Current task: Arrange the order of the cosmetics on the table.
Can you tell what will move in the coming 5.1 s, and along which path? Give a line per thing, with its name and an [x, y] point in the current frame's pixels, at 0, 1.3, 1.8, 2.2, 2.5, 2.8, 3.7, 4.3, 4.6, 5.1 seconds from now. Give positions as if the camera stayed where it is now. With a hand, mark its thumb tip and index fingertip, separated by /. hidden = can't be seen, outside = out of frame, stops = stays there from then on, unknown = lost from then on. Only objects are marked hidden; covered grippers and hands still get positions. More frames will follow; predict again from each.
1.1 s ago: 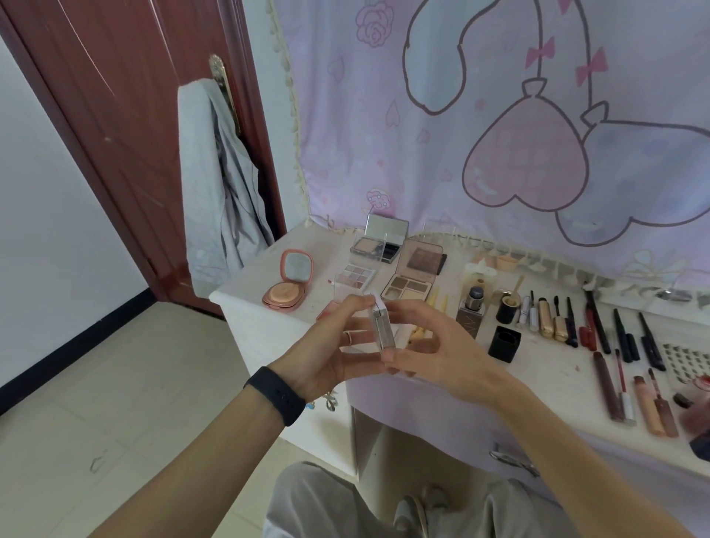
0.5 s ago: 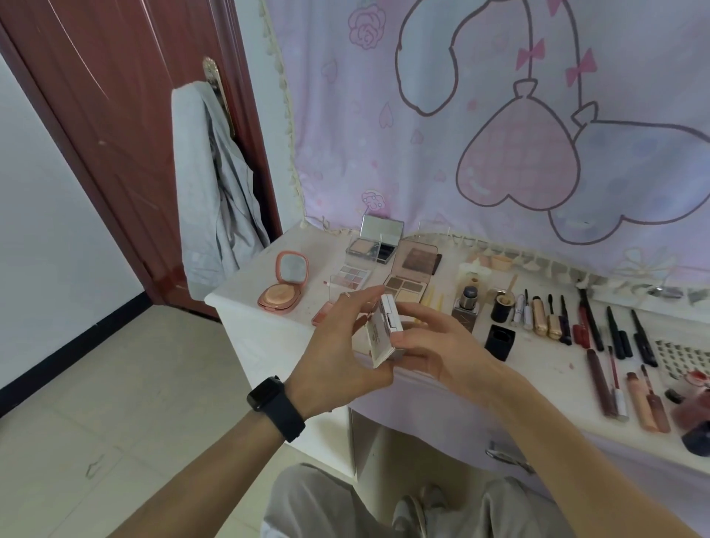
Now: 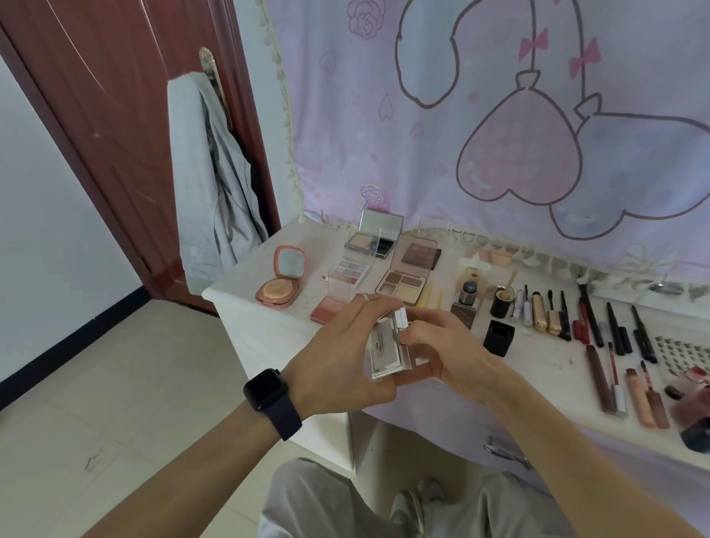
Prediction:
small silver mirrored powder compact: [389, 343] [357, 315] [347, 291] [369, 277] [361, 280] [357, 283] [329, 211] [307, 212] [312, 225] [312, 229]
left hand: [396, 379]/[405, 302] [367, 348]/[351, 288] [389, 307]/[342, 268] [372, 299]/[356, 270] [363, 304]/[345, 282] [360, 313]/[330, 276] [321, 236]/[316, 226] [315, 226]/[299, 224] [314, 238]/[301, 236] [314, 243]/[299, 236]
right hand: [397, 338]/[376, 325] [367, 311]/[355, 310] [359, 273]/[373, 298] [400, 255]/[397, 262] [403, 264]/[399, 267] [383, 242]/[387, 256] [348, 177]/[348, 201] [366, 210]/[369, 217] [379, 231]/[376, 234] [379, 231]/[374, 231]

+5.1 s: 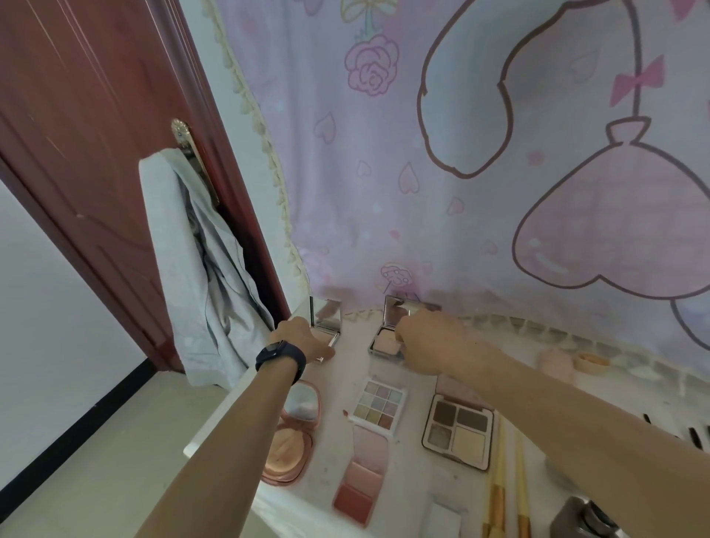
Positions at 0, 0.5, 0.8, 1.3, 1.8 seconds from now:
small silver mirrored powder compact: [324, 327] [319, 334] [321, 347] [328, 382] [328, 382]
left hand: [327, 351]/[308, 343] [320, 322]/[298, 313] [367, 336]/[347, 310] outside outside
right hand: [415, 341]/[407, 337] [424, 324]/[423, 326] [529, 352]/[502, 340] outside outside

